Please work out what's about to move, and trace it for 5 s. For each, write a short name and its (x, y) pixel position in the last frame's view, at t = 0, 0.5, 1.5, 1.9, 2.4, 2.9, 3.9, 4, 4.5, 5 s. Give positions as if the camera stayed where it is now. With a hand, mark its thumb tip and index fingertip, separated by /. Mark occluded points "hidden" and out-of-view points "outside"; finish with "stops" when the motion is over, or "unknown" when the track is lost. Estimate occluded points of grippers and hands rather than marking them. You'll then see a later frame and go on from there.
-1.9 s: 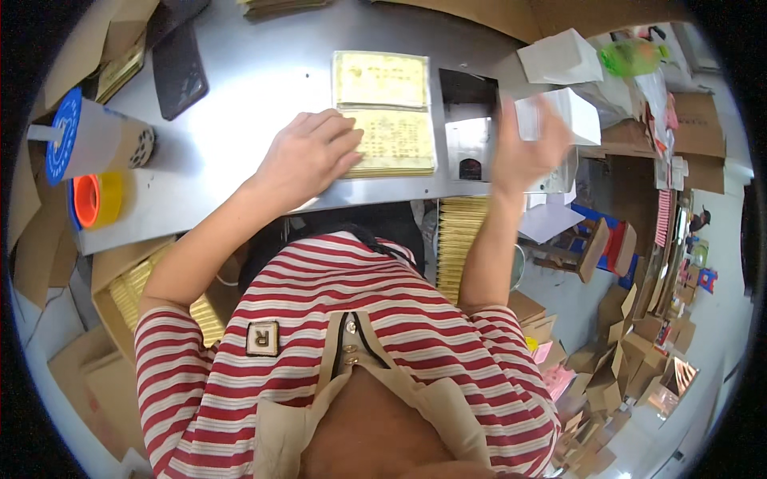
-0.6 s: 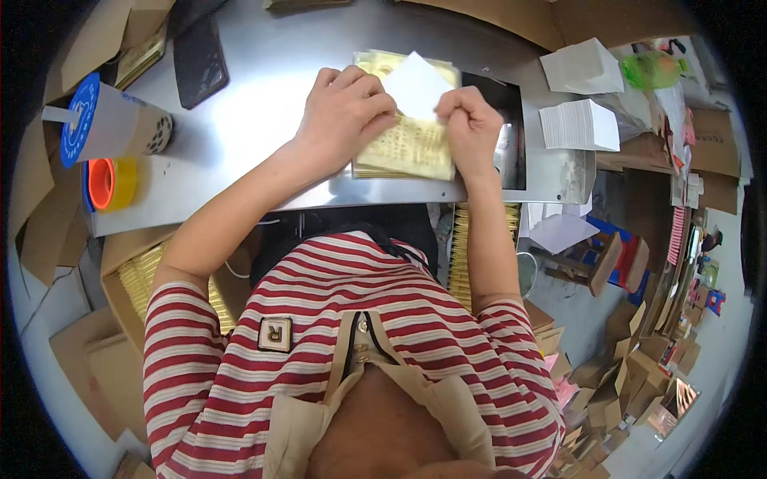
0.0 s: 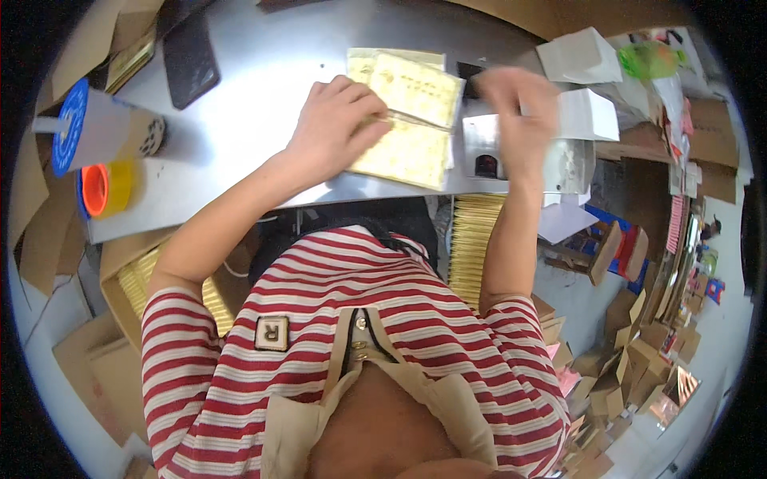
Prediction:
yellow plastic card sleeve: (405, 120) (474, 146) hidden hidden hidden hidden hidden hidden hidden hidden
yellow plastic card sleeve: hidden (391, 104) (400, 105) (407, 102) (398, 105) (398, 101) (446, 110) (463, 126) hidden hidden
yellow plastic card sleeve: hidden hidden hidden hidden hidden hidden (371, 87) (371, 87) (402, 110) (395, 100)
white paper card: hidden (604, 115) (412, 115) (389, 96) hidden hidden hidden hidden hidden hidden
white paper card: hidden hidden hidden hidden (600, 114) (572, 76) hidden hidden hidden hidden
white paper card: hidden hidden hidden hidden hidden hidden (601, 118) (602, 118) (601, 116) (397, 138)
left hand: (390, 127)/(382, 114) (472, 121)/(474, 118) (371, 99)/(383, 82) (373, 160)/(372, 122) (378, 116)/(375, 107) (375, 115)/(366, 110) (444, 115)/(449, 109) (465, 120)/(470, 117) (401, 97)/(410, 86) (376, 91)/(382, 79)
right hand: (493, 94)/(499, 89) (593, 113)/(592, 112) (394, 148)/(373, 118) (394, 110)/(394, 84) (588, 110)/(596, 114) (569, 108)/(564, 100) (583, 112)/(587, 116) (583, 113)/(584, 117) (582, 118)/(585, 120) (412, 147)/(388, 133)

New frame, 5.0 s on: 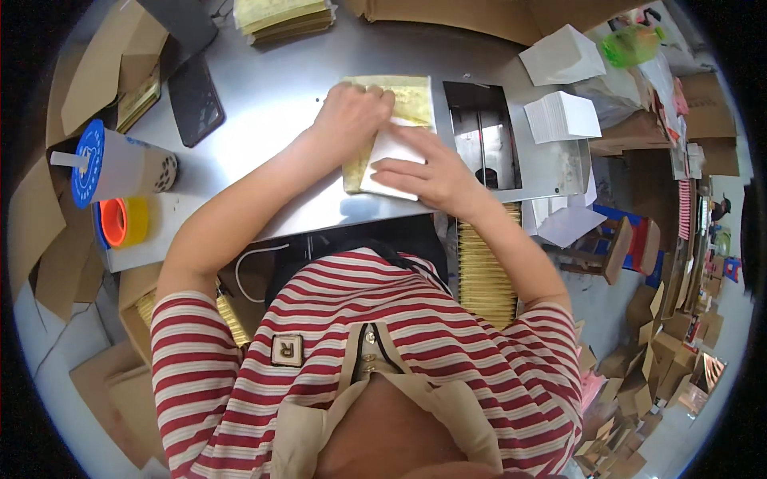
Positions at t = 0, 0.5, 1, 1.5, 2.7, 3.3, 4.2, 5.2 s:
yellow plastic card sleeve: (389, 126) (392, 123) (393, 125) (393, 125) (468, 150) hidden hidden hidden
yellow plastic card sleeve: hidden hidden hidden hidden (389, 124) (388, 129) (390, 126) (407, 138)
white paper card: (393, 162) (378, 120) hidden hidden hidden hidden hidden hidden
white paper card: hidden hidden (581, 112) (525, 68) hidden hidden hidden hidden
white paper card: hidden hidden hidden hidden (583, 116) (397, 140) hidden hidden
white paper card: hidden hidden hidden hidden hidden hidden (569, 113) (400, 113)
left hand: (370, 119)/(374, 107) (370, 193)/(368, 156) (375, 146)/(370, 139) (373, 136)/(367, 131) (463, 137)/(467, 133) (368, 123)/(375, 109) (363, 162)/(359, 147) (381, 138)/(376, 129)
right hand: (408, 169)/(384, 158) (379, 133)/(382, 111) (565, 111)/(573, 116) (535, 102)/(529, 94) (570, 114)/(569, 120) (400, 169)/(390, 151) (497, 99)/(504, 103) (434, 108)/(417, 103)

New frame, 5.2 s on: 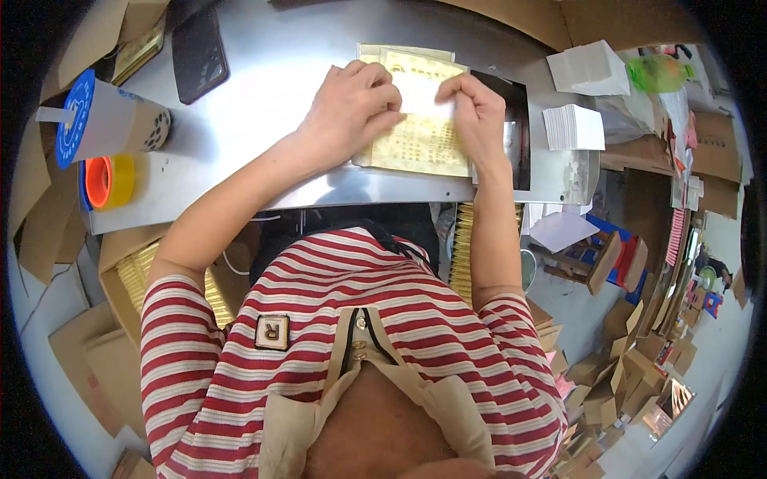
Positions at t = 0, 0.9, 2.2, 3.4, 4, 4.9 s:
yellow plastic card sleeve: hidden (396, 101) (399, 99) (400, 102) (421, 115) (482, 138)
white paper card: hidden hidden hidden (584, 120) (420, 91) hidden
left hand: (395, 116)/(391, 106) (473, 130)/(474, 123) (368, 148)/(372, 117) (373, 110)/(365, 103) (393, 113)/(385, 105) (478, 128)/(480, 121)
right hand: (454, 94)/(437, 85) (575, 123)/(577, 123) (414, 105)/(419, 90) (570, 124)/(571, 123) (457, 91)/(441, 88) (570, 119)/(569, 119)

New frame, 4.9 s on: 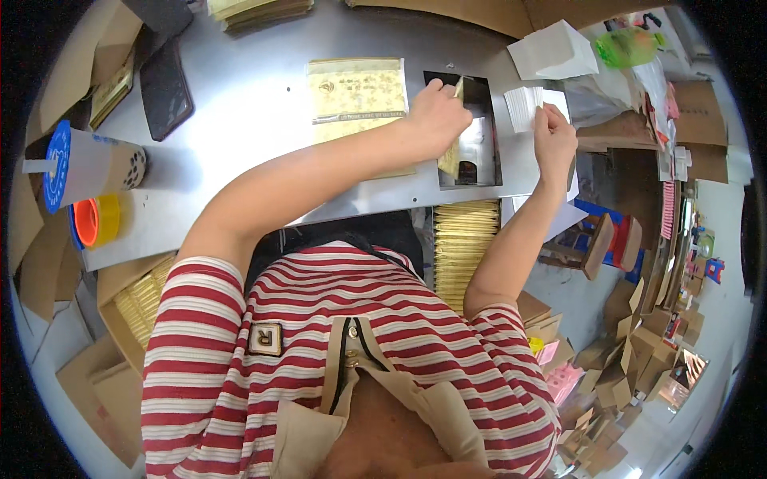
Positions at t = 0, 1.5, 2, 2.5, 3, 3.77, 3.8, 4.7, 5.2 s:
yellow plastic card sleeve: (360, 114) (366, 110) (366, 109) (364, 111) (365, 111) (375, 125) (374, 127) hidden hidden
yellow plastic card sleeve: hidden hidden hidden hidden hidden hidden hidden (363, 114) (469, 153)
white paper card: (555, 105) (361, 145) (347, 104) hidden hidden hidden hidden hidden hidden
white paper card: hidden hidden hidden (544, 104) (508, 69) hidden hidden hidden hidden
white paper card: hidden hidden hidden hidden hidden (532, 105) (532, 105) (451, 95) (537, 131)
left hand: (444, 129)/(446, 121) (340, 106)/(344, 92) (340, 182)/(334, 142) (343, 125)/(342, 116) (344, 125)/(333, 121) (355, 143)/(343, 125) (358, 143)/(346, 126) (347, 108)/(345, 105) (461, 117)/(457, 111)
right hand: (537, 106)/(538, 107) (375, 153)/(344, 141) (356, 121)/(354, 97) (523, 101)/(533, 105) (512, 95)/(509, 89) (412, 114)/(413, 105) (447, 102)/(453, 96) (461, 103)/(469, 91) (563, 139)/(558, 133)

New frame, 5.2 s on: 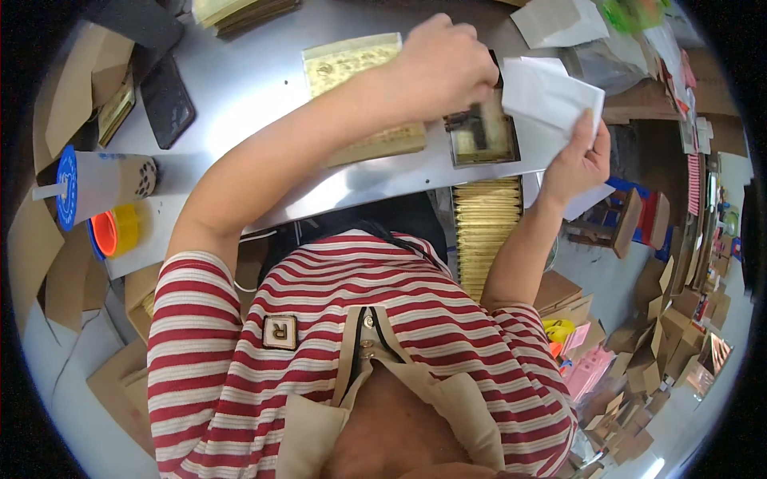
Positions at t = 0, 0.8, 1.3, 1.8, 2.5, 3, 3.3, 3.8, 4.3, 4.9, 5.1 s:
yellow plastic card sleeve: (357, 81) (364, 91) (359, 91) (367, 92) (381, 110) (397, 114) (457, 110) hidden hidden hidden hidden
white paper card: (551, 101) (371, 105) hidden hidden hidden hidden hidden hidden hidden hidden hidden
white paper card: hidden hidden (536, 75) (553, 75) (368, 86) hidden hidden hidden hidden hidden hidden
white paper card: hidden hidden hidden hidden hidden (550, 77) (554, 80) (404, 76) (380, 99) hidden hidden
left hand: (470, 92)/(465, 86) (343, 104)/(346, 83) (350, 166)/(340, 127) (346, 110)/(342, 98) (356, 113)/(345, 106) (377, 120)/(369, 111) (449, 104)/(456, 93) (341, 95)/(343, 84) (348, 150)/(347, 109) (343, 146)/(340, 123) (348, 112)/(341, 102)
right hand: (581, 109)/(575, 103) (375, 133)/(343, 108) (373, 91)/(373, 76) (542, 82)/(541, 84) (407, 73)/(397, 68) (527, 77)/(534, 76) (540, 81)/(538, 84) (425, 105)/(422, 88) (376, 126)/(362, 91) (513, 74)/(524, 73) (537, 89)/(544, 90)

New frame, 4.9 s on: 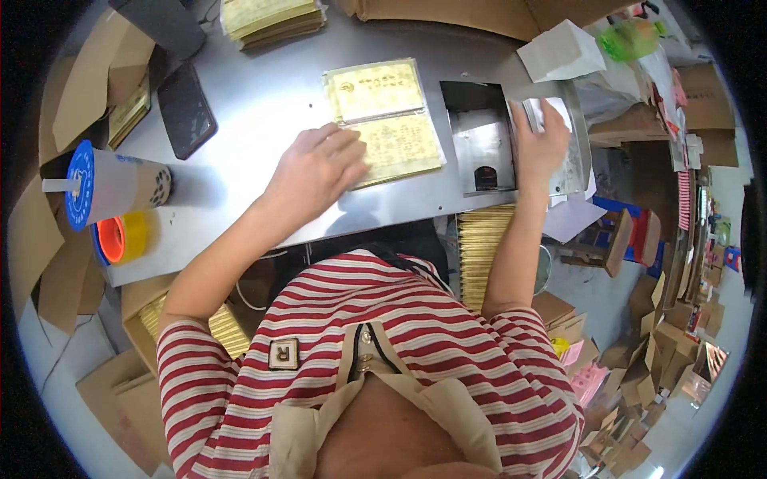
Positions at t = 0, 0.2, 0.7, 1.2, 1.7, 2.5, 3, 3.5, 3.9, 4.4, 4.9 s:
yellow plastic card sleeve: (383, 120) (381, 119) (386, 120) (383, 122) (399, 134) (399, 144) (466, 164) hidden hidden hidden hidden
white paper card: (552, 114) (549, 109) (550, 107) (549, 106) (398, 107) hidden hidden hidden hidden hidden hidden
stack of white paper cards: hidden hidden hidden hidden hidden hidden hidden (575, 45) (583, 46) (525, 21) (381, 97)
left hand: (360, 171)/(358, 148) (365, 138)/(359, 128) (362, 133)/(353, 131) (362, 132)/(351, 130) (375, 135)/(366, 129) (384, 156)/(377, 144) (465, 150)/(471, 134) (380, 119)/(375, 81) (380, 120)/(374, 82) (376, 106)/(366, 59) (373, 112)/(336, 39)
right hand: (516, 105)/(526, 104) (537, 119)/(542, 119) (542, 117)/(543, 118) (544, 116)/(545, 115) (437, 110)/(418, 109) (448, 131)/(456, 115) (556, 122)/(560, 118) (575, 38)/(578, 43) (580, 40)/(580, 49) (532, 49)/(530, 41) (392, 122)/(404, 75)

